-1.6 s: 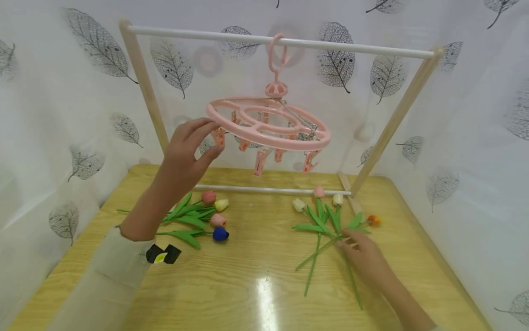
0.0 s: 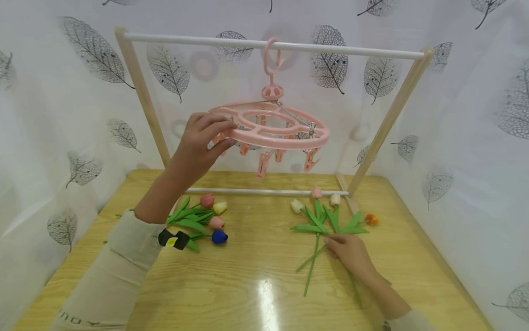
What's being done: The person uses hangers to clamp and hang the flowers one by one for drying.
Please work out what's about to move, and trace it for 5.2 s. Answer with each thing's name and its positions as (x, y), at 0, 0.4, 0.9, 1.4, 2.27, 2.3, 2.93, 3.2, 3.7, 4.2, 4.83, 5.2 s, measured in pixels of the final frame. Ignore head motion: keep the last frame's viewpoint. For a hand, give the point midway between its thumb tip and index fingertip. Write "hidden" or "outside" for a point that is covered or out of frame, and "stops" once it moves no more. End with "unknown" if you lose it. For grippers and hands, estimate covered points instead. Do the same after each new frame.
orange tulip: (332, 241) (339, 236) (338, 237) (319, 233) (280, 223) (280, 223) (273, 229) (274, 231) (269, 221) (260, 209) (262, 209) (265, 210)
left hand: (235, 134) (234, 135) (235, 134) (229, 134) (253, 196) (255, 201) (270, 228) (273, 233) (269, 225) (261, 202) stops
right hand: (326, 241) (336, 237) (340, 232) (320, 234) (282, 228) (280, 228) (276, 235) (277, 234) (285, 220) (268, 212) (263, 210) (264, 211)

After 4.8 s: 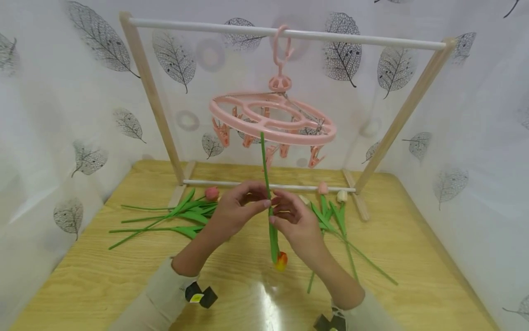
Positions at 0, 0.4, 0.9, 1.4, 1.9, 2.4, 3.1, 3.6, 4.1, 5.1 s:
orange tulip: (269, 204) (272, 206) (288, 202) (297, 190) (300, 180) (299, 173) (299, 174) (298, 175) (296, 175) (286, 172)
left hand: (270, 198) (268, 195) (260, 163) (271, 149) (268, 155) (274, 156) (276, 161) (278, 162) (278, 162) (275, 158)
right hand: (270, 206) (270, 207) (286, 198) (294, 191) (297, 179) (297, 170) stops

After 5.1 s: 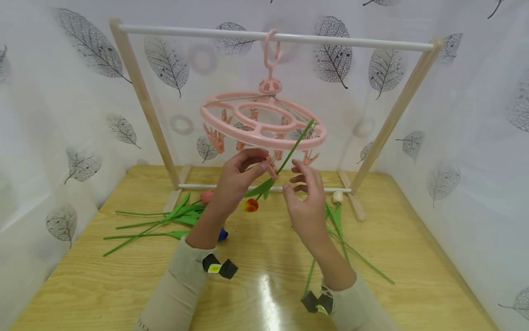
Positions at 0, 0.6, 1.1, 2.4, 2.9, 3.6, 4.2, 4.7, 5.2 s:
white tulip: (335, 234) (335, 234) (335, 234) (335, 234) (338, 242) (332, 261) (287, 251) (282, 244) (279, 232)
left hand: (267, 160) (248, 149) (268, 144) (260, 146) (257, 144) (278, 212) (288, 236) (285, 233) (284, 221)
right hand: (287, 173) (315, 195) (342, 220) (352, 249) (355, 247) (332, 247) (303, 228) (296, 217) (312, 213)

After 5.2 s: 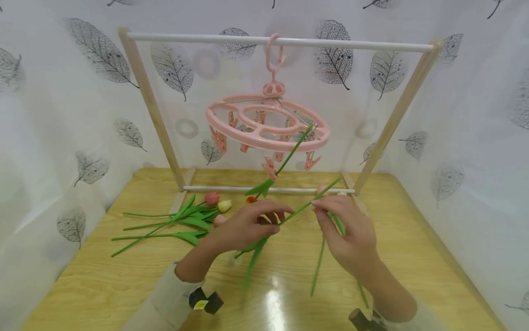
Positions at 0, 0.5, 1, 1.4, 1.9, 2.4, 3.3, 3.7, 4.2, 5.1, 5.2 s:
white tulip: (281, 223) (279, 212) (274, 208) (273, 208) (276, 207) (277, 208) (316, 189) (316, 188) (312, 188) stops
left hand: (287, 221) (282, 211) (275, 207) (273, 207) (274, 202) (276, 201) (285, 144) (282, 148) (255, 144) (225, 138) (227, 139)
right hand: (314, 211) (293, 216) (281, 214) (279, 212) (275, 218) (276, 218) (311, 199) stops

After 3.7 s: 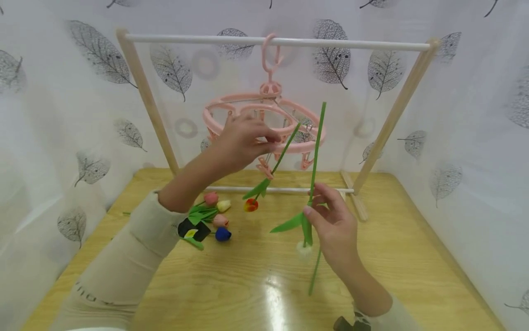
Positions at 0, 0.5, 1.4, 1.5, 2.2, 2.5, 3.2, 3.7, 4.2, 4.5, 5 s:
white tulip: (312, 187) (309, 187) (308, 188) (307, 188) (314, 185) (316, 184) (320, 182) (319, 182) (308, 177) (302, 174) (298, 175)
left hand: (278, 147) (252, 143) (223, 138) (224, 139) (216, 152) (270, 177) (294, 170) (296, 173) (285, 169) stops
right hand: (308, 198) (305, 199) (306, 200) (305, 200) (310, 197) (312, 196) (316, 193) (315, 192) (304, 184) (299, 178) (295, 180)

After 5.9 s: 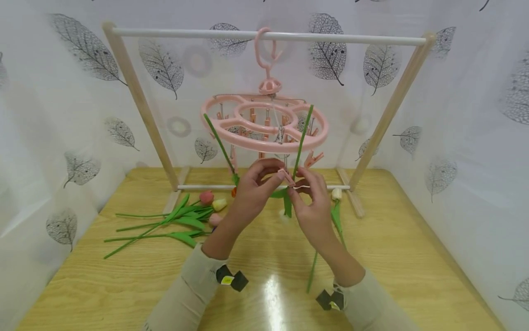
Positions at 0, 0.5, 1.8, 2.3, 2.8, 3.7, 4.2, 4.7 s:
white tulip: (342, 238) (342, 238) (342, 238) (342, 238) (342, 238) (355, 246) (364, 243) (367, 240)
left hand: (284, 170) (282, 170) (279, 166) (285, 155) (279, 158) (275, 158) (272, 157) (267, 157)
right hand: (291, 179) (297, 177) (325, 193) (341, 213) (344, 230) (348, 239) (357, 237) (359, 234)

